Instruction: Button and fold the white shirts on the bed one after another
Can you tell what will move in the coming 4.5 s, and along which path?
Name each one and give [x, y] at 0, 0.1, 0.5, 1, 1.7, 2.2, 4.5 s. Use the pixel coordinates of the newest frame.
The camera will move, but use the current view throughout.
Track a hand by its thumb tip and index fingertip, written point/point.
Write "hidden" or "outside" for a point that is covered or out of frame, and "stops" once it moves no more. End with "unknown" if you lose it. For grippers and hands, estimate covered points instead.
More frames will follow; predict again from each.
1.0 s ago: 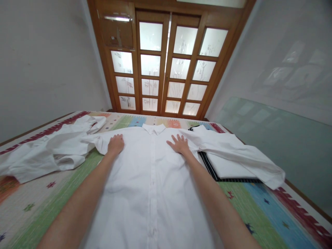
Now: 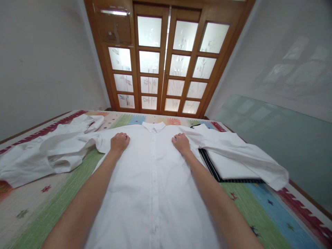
white button-up shirt: [154, 177] [154, 177] [154, 178] [154, 182] [154, 192] [153, 192] [154, 179]
left hand: [126, 136]/[126, 138] [128, 139]/[127, 142] [128, 161]/[127, 152] [117, 207]/[121, 182] outside outside [156, 147]/[152, 140]
right hand: [173, 138]/[175, 137] [173, 141]/[174, 138] [175, 164]/[177, 153] [190, 243]/[180, 202] outside outside outside

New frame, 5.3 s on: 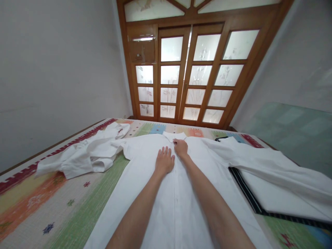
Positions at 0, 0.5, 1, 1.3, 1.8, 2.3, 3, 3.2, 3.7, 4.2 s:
left hand: [173, 156]/[170, 149] [171, 148]/[170, 144] [171, 141]/[173, 133] [171, 140]/[174, 136] [172, 141]/[174, 140] [173, 140]/[175, 138] [174, 139]/[175, 139] [174, 139]/[175, 138] [174, 140]/[174, 138] [176, 140]/[175, 139]
right hand: [177, 144]/[173, 143] [178, 143]/[175, 134] [177, 142]/[177, 137] [175, 142]/[175, 142] stops

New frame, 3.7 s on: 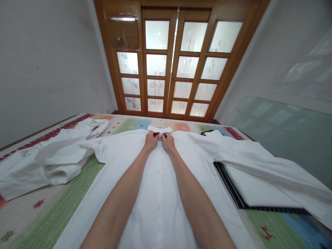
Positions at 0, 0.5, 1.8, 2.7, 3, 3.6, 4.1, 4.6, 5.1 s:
left hand: [159, 136]/[159, 134] [161, 136]/[160, 135] [158, 137]/[160, 135] [157, 134]/[158, 135] [157, 137]/[157, 139] [156, 137]/[157, 138] [152, 137]/[152, 132] [152, 138]/[149, 133] [150, 139]/[147, 133]
right hand: [162, 135]/[160, 136] [165, 135]/[159, 137] [161, 136]/[159, 137] [162, 135]/[160, 136] [165, 137]/[165, 136] [162, 138]/[161, 138] [164, 138]/[168, 133] [167, 139]/[173, 134] [164, 152]/[169, 142]

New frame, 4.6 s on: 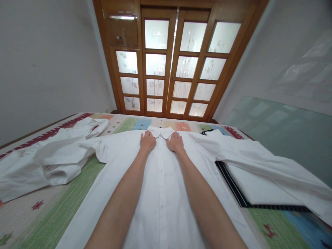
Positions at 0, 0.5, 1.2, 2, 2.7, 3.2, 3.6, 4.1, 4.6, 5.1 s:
left hand: [152, 137]/[150, 132] [151, 138]/[147, 133] [153, 158]/[150, 147] [155, 154]/[156, 150] [157, 148]/[160, 148] [160, 148]/[160, 150] [160, 149]/[160, 153] [159, 149]/[160, 150] stops
right hand: [168, 138]/[174, 133] [165, 152]/[170, 142] [165, 152]/[171, 145] [164, 148]/[163, 149] [163, 146]/[161, 148] [165, 146]/[160, 148] [165, 147]/[161, 148] [162, 149]/[160, 149] stops

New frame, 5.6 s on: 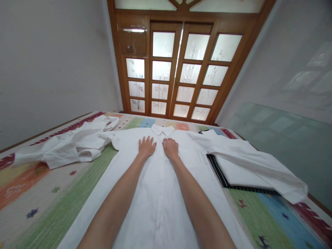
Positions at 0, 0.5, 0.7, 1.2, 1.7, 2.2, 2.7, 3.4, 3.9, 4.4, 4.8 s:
left hand: [155, 143]/[152, 138] [145, 146]/[142, 140] [144, 147]/[141, 141] [144, 146]/[141, 141] [142, 145]/[134, 140] [148, 154]/[143, 146] [152, 199]/[155, 172] [156, 157]/[161, 156] [158, 159]/[162, 159] stops
right hand: [164, 143]/[164, 140] [163, 144]/[161, 143] [162, 142]/[161, 143] [160, 142]/[160, 141] [159, 146]/[161, 142] [155, 161]/[161, 151] [158, 219]/[158, 183] [159, 158]/[161, 160] [164, 159]/[165, 164] stops

